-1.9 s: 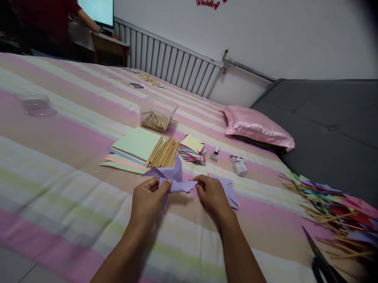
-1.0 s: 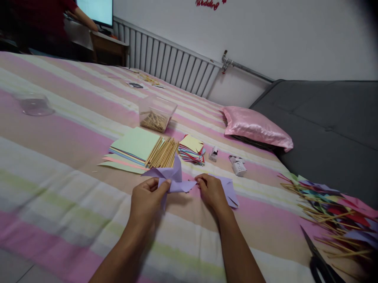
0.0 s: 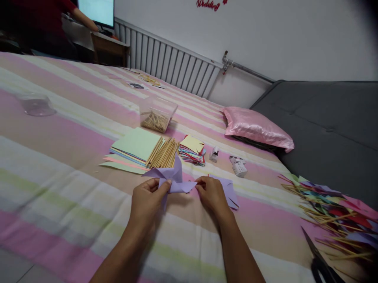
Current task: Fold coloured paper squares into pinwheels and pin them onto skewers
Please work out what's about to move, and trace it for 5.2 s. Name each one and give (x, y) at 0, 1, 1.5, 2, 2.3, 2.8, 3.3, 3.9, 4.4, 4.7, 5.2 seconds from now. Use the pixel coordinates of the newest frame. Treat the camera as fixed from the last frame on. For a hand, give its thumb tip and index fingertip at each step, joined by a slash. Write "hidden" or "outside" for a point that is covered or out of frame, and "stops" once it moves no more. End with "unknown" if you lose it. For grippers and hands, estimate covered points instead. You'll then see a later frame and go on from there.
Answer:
purple paper pinwheel: (171, 179) (178, 179) stops
small metal pin: (196, 183) (179, 185) stops
left hand: (174, 180)/(171, 187) (181, 184)/(178, 193) (182, 185)/(175, 197) (181, 184)/(173, 197) (181, 184)/(171, 198) (181, 184)/(170, 199) (181, 187)/(181, 191) (183, 185)/(179, 192) (183, 184)/(179, 191) (182, 185)/(175, 195) (182, 185)/(177, 196)
right hand: (199, 186)/(194, 184) (184, 186)/(180, 187) (183, 186)/(182, 185) (182, 186)/(182, 187) (182, 185)/(182, 186) (182, 185)/(183, 187) (181, 186)/(182, 179) (181, 185)/(195, 185) (181, 186)/(181, 185) (182, 185)/(181, 185) (182, 185)/(194, 183)

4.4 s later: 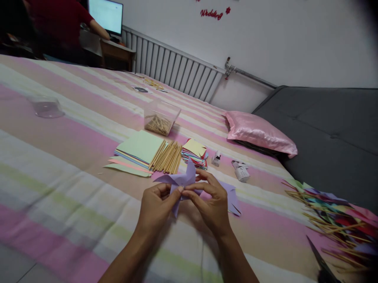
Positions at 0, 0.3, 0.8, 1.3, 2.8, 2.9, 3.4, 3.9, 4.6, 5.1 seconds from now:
purple paper pinwheel: (182, 183) (182, 183) (184, 184) (187, 187) (188, 191) (189, 190) (207, 187) (209, 187) stops
left hand: (187, 188)/(183, 195) (187, 189)/(179, 199) (186, 189)/(181, 199) (186, 191)/(187, 192) (187, 197)/(187, 200) (187, 197)/(189, 199) (169, 177)/(171, 181) (179, 185)/(177, 173) (176, 183)/(174, 184) (149, 177)/(142, 189)
right hand: (185, 190)/(185, 188) (186, 189)/(185, 188) (186, 189)/(198, 186) (185, 191)/(183, 189) (186, 197)/(185, 194) (187, 197)/(185, 195) (206, 190)/(204, 182) (209, 191)/(205, 180) (212, 189)/(209, 181) (211, 191)/(210, 183)

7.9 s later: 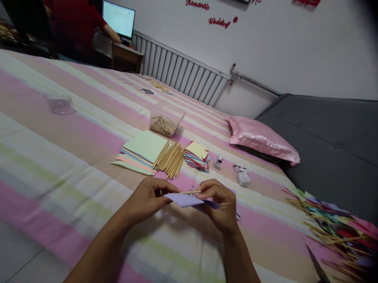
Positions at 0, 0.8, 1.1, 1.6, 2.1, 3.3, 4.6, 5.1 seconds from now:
purple paper pinwheel: (193, 200) (192, 201) (191, 202) (191, 202) (190, 199) (203, 175) stops
left hand: (176, 201)/(182, 195) (179, 200)/(183, 197) (177, 201)/(182, 198) (176, 205)/(183, 199) (179, 201)/(182, 204) (179, 192)/(180, 199) stops
right hand: (194, 200)/(198, 200) (194, 201)/(198, 200) (193, 201)/(197, 201) (195, 204)/(200, 201) (195, 199)/(203, 197) (215, 174)/(212, 179) (220, 174)/(218, 180) (209, 178)/(209, 178)

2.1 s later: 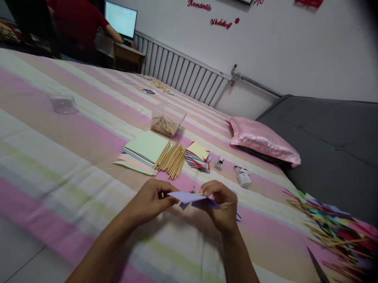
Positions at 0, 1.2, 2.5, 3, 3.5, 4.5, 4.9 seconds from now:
purple paper pinwheel: (193, 199) (204, 175) (206, 180) (206, 178) stops
left hand: (181, 201)/(184, 204) (181, 192)/(182, 199) stops
right hand: (197, 199)/(205, 197) (217, 175)/(213, 179) (222, 175)/(220, 180) (211, 178)/(210, 178) (209, 178)/(208, 176) (221, 175)/(216, 173) (223, 176)/(226, 171)

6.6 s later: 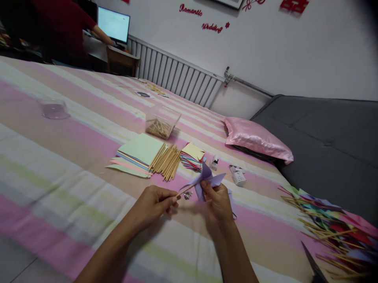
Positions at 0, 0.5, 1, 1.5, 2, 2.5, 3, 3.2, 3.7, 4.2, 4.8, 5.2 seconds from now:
purple paper pinwheel: (202, 179) (200, 174) (188, 153) (190, 154) (197, 158) (204, 157) (200, 153) (216, 149) (262, 167) (289, 202) (274, 193) (274, 194)
wooden skewer: (185, 190) (184, 187) (176, 173) (179, 175) (186, 179) (190, 179) (188, 178) (200, 171) (237, 178) (258, 210) (250, 210) (250, 209)
small metal pin: (200, 175) (200, 174) (187, 153) (190, 154) (198, 158) (205, 157) (200, 153) (215, 149) (257, 164) hidden hidden hidden
left hand: (178, 200)/(183, 203) (180, 197)/(182, 201) (175, 188)/(175, 187) (178, 191)/(179, 195) (183, 197)/(180, 203) (183, 198)/(181, 207) (183, 196)/(181, 208) (184, 202)/(181, 212) (198, 210)/(191, 211) (195, 217)/(189, 212) (183, 249)/(186, 234) (182, 255)/(186, 236)
right hand: (202, 180)/(204, 181) (206, 177)/(203, 173) (196, 181)/(199, 176) (182, 189)/(180, 183) (180, 192)/(177, 194) (184, 188)/(182, 189) (182, 191)/(180, 195) (192, 180)/(190, 183) (231, 183)/(228, 181) (247, 218)/(242, 214) (242, 220)/(237, 216) (242, 221)/(237, 217)

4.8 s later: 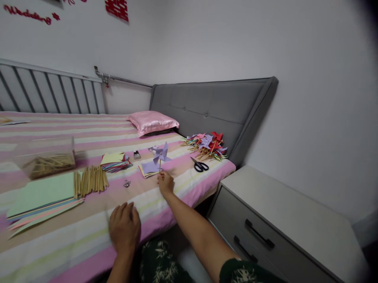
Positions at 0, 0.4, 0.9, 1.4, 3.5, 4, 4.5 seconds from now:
purple paper pinwheel: (160, 153) (160, 154) (162, 153) (176, 142) (195, 141) stops
wooden skewer: (160, 167) (160, 167) (161, 167) (172, 154) hidden hidden hidden
right hand: (160, 174)/(158, 175) (160, 175)/(158, 175) (160, 175)/(158, 175) (169, 160)/(169, 161) (159, 141)/(160, 140) (152, 165)/(151, 160) (155, 165)/(151, 163)

